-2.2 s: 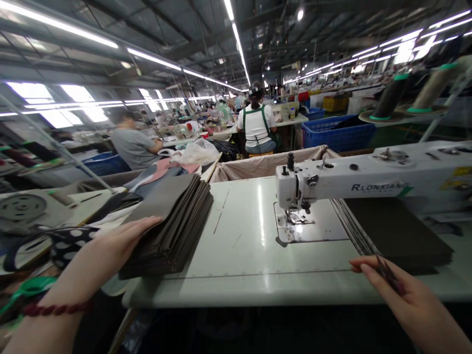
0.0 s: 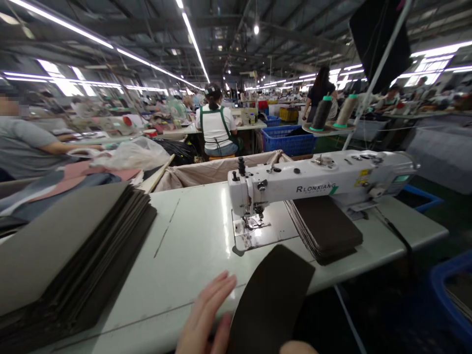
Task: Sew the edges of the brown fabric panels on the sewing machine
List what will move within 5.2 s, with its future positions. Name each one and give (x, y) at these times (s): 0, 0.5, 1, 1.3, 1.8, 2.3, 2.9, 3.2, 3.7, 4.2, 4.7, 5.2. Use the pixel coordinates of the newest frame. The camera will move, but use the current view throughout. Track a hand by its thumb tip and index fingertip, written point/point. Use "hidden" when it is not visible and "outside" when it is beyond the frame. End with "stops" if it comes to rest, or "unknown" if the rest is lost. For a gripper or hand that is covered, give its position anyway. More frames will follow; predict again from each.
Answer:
brown fabric panel: hidden (260, 318) (217, 276) (223, 285) (234, 271) (234, 262) (234, 260) (233, 261) (231, 262) (230, 250) (230, 240) (229, 231)
left hand: (223, 317)/(230, 286) (223, 324)/(235, 293) (173, 295)/(207, 276) (211, 287)/(215, 262) (246, 269)/(247, 235) (247, 267)/(246, 234) (247, 268)/(246, 235) (246, 268)/(246, 236) (246, 265)/(246, 234) (244, 265)/(247, 238) stops

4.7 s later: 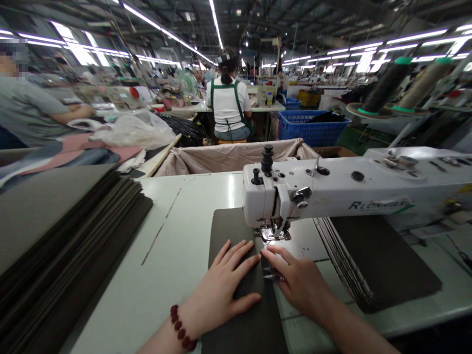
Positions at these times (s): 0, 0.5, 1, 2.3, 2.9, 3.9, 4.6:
brown fabric panel: (240, 265) (240, 251) (236, 231) (231, 207) (230, 208) (181, 332) outside
thread snips with purple handle: (272, 274) (272, 275) (273, 274) (273, 274) (273, 275) (279, 270) outside
left hand: (257, 298)/(262, 258) (256, 297)/(261, 258) (256, 294)/(260, 255) (254, 276)/(254, 239) (254, 276)/(249, 236) (175, 334)/(203, 304) (305, 345)/(307, 353)
right hand: (283, 274)/(264, 252) (285, 276)/(264, 252) (285, 276)/(264, 252) (285, 275)/(264, 253) (285, 276)/(265, 253) (286, 276)/(271, 258) outside

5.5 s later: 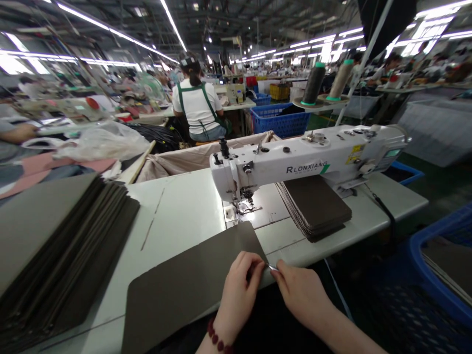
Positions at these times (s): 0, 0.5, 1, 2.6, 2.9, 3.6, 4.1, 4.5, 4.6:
brown fabric panel: (193, 283) (201, 281) (211, 334) (188, 297) (196, 291) (197, 290) (196, 292) (193, 291) (192, 294)
thread snips with purple handle: (274, 269) (264, 278) (295, 255) (266, 300) (258, 300) (242, 301) (240, 268) (235, 260) (236, 257)
left hand: (260, 266)/(263, 271) (139, 352)/(158, 311) (106, 339)/(119, 320) outside/(194, 352) outside/(223, 329) outside/(222, 330) outside/(223, 332) outside/(221, 334) outside/(210, 346)
right hand: (277, 271)/(280, 279) (264, 281)/(254, 262) (285, 261)/(285, 268) (255, 303)/(252, 317) (247, 304)/(242, 311) (247, 296)/(226, 285) (233, 276)/(239, 273) (227, 271)/(237, 267) (230, 264)/(236, 264)

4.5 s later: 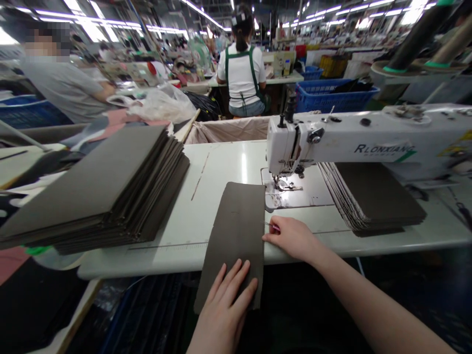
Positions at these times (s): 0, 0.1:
left hand: (236, 299)/(257, 282) (225, 302)/(247, 287)

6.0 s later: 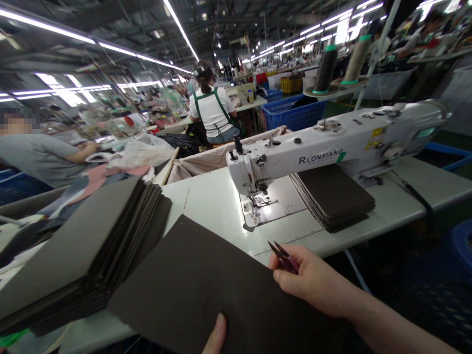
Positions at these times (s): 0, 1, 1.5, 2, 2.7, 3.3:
brown fabric panel: (214, 295) (213, 264) (237, 274) (235, 268) (240, 275) (240, 268)
thread snips with purple handle: (284, 258) (263, 343) outside (256, 333) (273, 263) (283, 291)
right hand: (276, 279)/(277, 278) outside outside/(211, 352) outside/(225, 333) (264, 273)/(265, 274) (270, 291)/(278, 305)

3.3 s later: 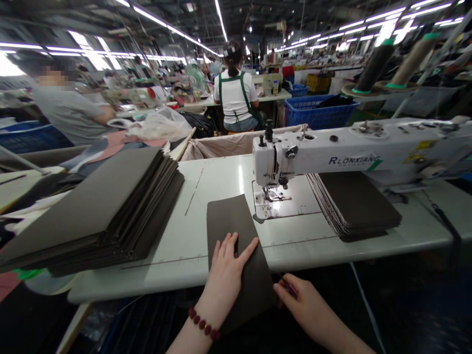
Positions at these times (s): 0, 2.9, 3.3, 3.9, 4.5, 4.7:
brown fabric panel: (239, 256) (99, 191) stops
brown fabric panel: (357, 200) (325, 227) (244, 243) (253, 245) (254, 239) (254, 239)
thread snips with purple handle: (288, 287) hidden hidden (273, 224) stops
left hand: (229, 261)/(255, 239) (225, 256)/(239, 229) (261, 262)/(278, 246) (264, 230)/(266, 206) (263, 225)/(265, 202) (263, 226)/(265, 202)
right hand: (275, 285)/(281, 300) (357, 273)/(338, 255) unknown

